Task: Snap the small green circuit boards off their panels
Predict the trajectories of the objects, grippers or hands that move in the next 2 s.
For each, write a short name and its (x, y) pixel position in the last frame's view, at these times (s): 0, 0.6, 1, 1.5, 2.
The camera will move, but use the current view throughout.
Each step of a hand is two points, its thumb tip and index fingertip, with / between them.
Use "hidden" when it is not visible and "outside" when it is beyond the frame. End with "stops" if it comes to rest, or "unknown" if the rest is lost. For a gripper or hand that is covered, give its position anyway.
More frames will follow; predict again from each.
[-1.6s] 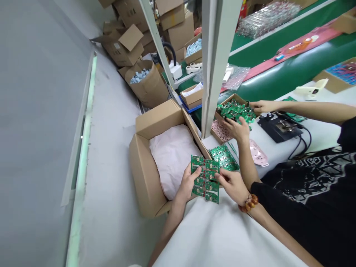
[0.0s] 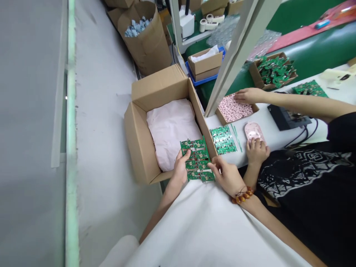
green circuit board panel: (197, 160) (195, 157) (195, 157) (174, 144) (191, 138)
thin green panel edge strip: hidden hidden (210, 158) (219, 142) (229, 124)
left hand: (193, 149)/(191, 145) (191, 148)/(189, 148) (189, 147)/(188, 147) (165, 144)/(166, 139) (183, 144)/(177, 141)
right hand: (209, 163)/(213, 168) (208, 169)/(217, 176) (215, 169)/(219, 177) unknown

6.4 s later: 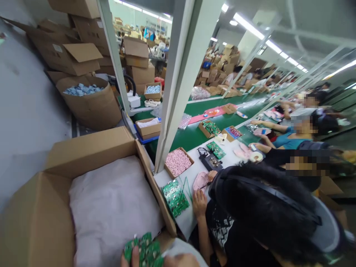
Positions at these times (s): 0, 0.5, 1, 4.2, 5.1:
green circuit board panel: (144, 252) (131, 264) (136, 246) (137, 258) (153, 245)
left hand: (142, 233)/(143, 227) (119, 254)/(120, 257) (124, 241)/(125, 243) (144, 260)/(143, 246) (160, 258)/(158, 233)

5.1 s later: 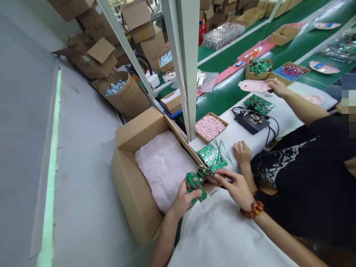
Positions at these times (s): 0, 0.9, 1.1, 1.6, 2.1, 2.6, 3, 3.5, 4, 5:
green circuit board panel: (195, 185) (197, 180) (199, 176) (201, 177) (200, 176) (200, 177) (202, 178) (202, 182) (201, 183) (203, 187)
stack of small green circuit boards: (214, 177) (218, 181) (215, 181) (216, 182) (220, 176) (216, 178) (216, 179) (221, 176) (226, 178) (221, 177)
left hand: (202, 191)/(198, 178) (201, 183)/(196, 173) (204, 178)/(196, 169) (206, 177)/(198, 168) (203, 180)/(196, 169) (204, 181)/(196, 171) (207, 181)/(198, 173) (210, 180)/(201, 175) (211, 186)/(202, 179) (204, 181)/(205, 181)
right hand: (214, 175)/(211, 174) (209, 179)/(212, 180) (211, 179)/(213, 181) (211, 179)/(216, 185) (213, 173)/(218, 175) (211, 179)/(214, 174) (215, 178)/(211, 172) (216, 173)/(218, 170) (221, 171)/(225, 167) (209, 180)/(210, 174)

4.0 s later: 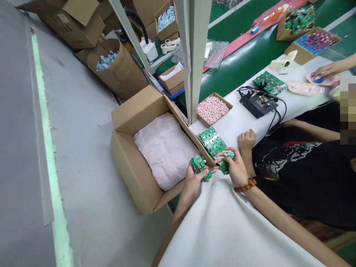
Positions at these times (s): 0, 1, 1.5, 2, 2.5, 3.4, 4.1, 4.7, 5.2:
green circuit board panel: (200, 166) (202, 170) (195, 164) (199, 166) (217, 179) (252, 220) (247, 224) (260, 228) (259, 225)
stack of small green circuit boards: (225, 161) (221, 161) (224, 163) (223, 165) (235, 186) (265, 233) (256, 231) hidden hidden
left hand: (210, 169)/(201, 162) (204, 164)/(204, 164) (200, 165)/(193, 157) (202, 168)/(196, 158) (216, 187)/(215, 171) (254, 232)/(252, 213) (244, 241)/(249, 221) (257, 240)/(263, 226) (256, 235)/(261, 221)
right hand: (221, 155)/(225, 150) (209, 164)/(210, 158) (215, 161)/(213, 157) (212, 163)/(213, 161) (228, 182)/(228, 183) (260, 230)/(255, 226) (253, 230)/(248, 220) unknown

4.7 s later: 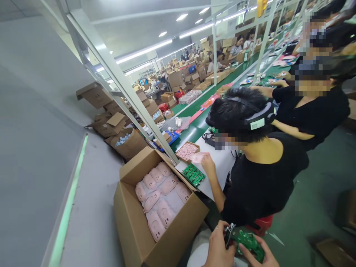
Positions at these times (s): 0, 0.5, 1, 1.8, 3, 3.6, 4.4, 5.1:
green circuit board panel: (230, 234) (232, 235) (228, 232) (221, 227) (219, 231) (227, 230) (226, 225) (224, 219)
stack of small green circuit boards: hidden hidden hidden (259, 250) (255, 249) (249, 242) (244, 238) (259, 237)

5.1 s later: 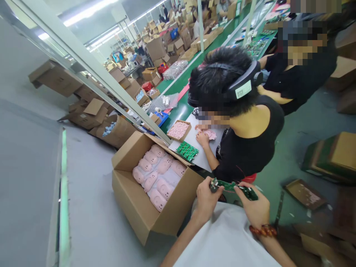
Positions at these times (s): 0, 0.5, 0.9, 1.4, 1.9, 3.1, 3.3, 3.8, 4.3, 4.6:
green circuit board panel: (217, 185) (217, 184) (219, 185) (225, 190) (214, 185) (213, 185) (220, 189) (220, 195) (217, 193) (216, 192)
stack of small green circuit boards: (248, 193) (247, 192) (252, 195) (249, 196) (248, 198) (250, 202) (252, 199) (250, 192) (238, 192) (237, 192)
left hand: (223, 189)/(219, 187) (225, 187)/(219, 188) (230, 188)/(221, 189) (233, 191)/(228, 194) (229, 187)/(219, 188) (218, 190)/(223, 181) (217, 190)/(225, 180) (220, 184)/(222, 191) (224, 192)/(222, 192) (221, 193)/(223, 192)
right hand: (235, 187)/(236, 186) (234, 187)/(240, 186) (240, 186)/(245, 187) (242, 190)/(243, 188) (236, 190)/(237, 194) (248, 189)/(239, 187) (243, 193)/(241, 186) (234, 189)/(237, 189) (226, 191)/(231, 187) (225, 192)/(229, 188)

